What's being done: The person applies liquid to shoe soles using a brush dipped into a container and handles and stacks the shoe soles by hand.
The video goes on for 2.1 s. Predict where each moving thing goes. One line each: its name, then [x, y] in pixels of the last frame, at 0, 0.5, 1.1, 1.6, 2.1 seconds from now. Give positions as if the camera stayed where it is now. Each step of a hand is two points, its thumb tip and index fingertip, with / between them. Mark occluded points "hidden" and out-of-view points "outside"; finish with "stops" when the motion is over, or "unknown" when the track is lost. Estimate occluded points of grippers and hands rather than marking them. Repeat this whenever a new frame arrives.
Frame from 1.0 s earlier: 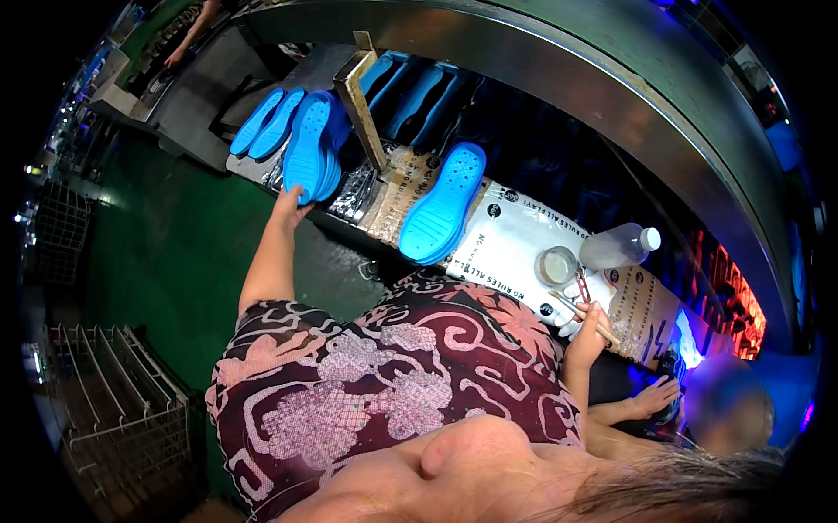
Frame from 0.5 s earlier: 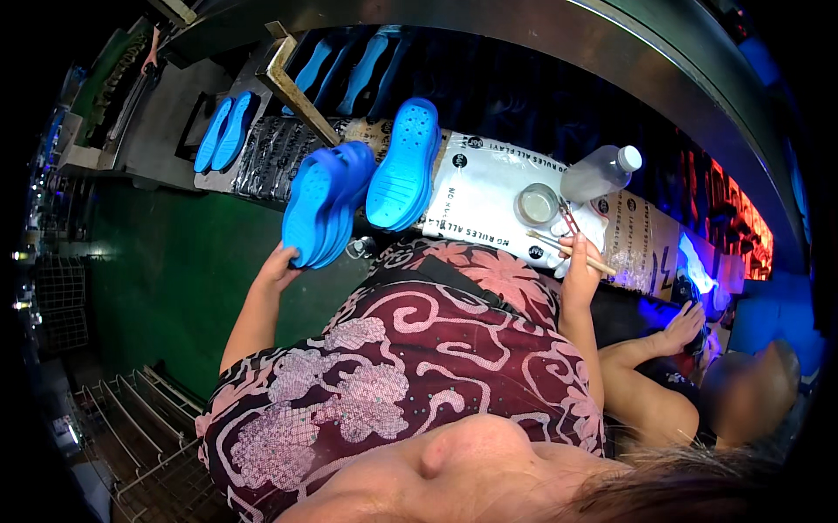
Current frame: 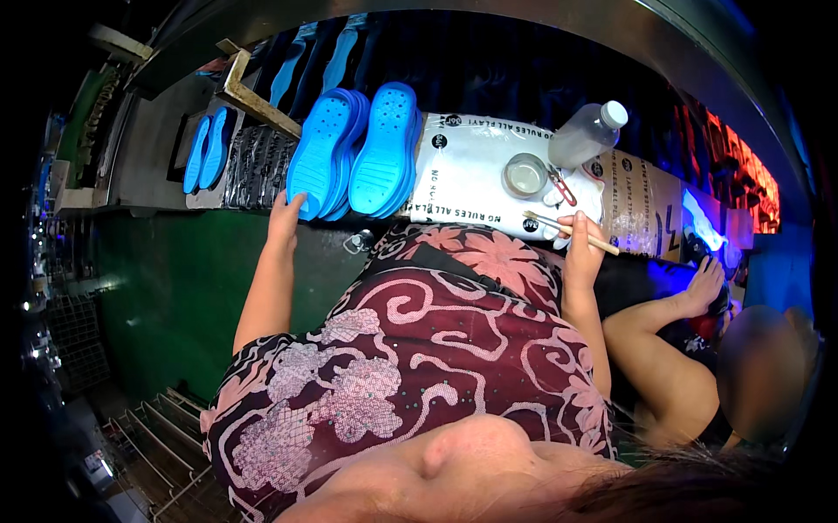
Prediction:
stack of blue shoe soles: [321, 153] [333, 130] [461, 105] [468, 112] [469, 116]
wooden-handled brush: [571, 231] [581, 226] [552, 231] [548, 234] [544, 236]
left hand: [304, 196]/[302, 189] [368, 184]/[357, 161] [471, 180]/[462, 152] [472, 184]/[463, 154] [469, 186]/[467, 160]
right hand: [580, 215]/[563, 220] [588, 208]/[567, 215] [546, 212]/[538, 221] [543, 215]/[536, 224] [532, 220]/[533, 225]

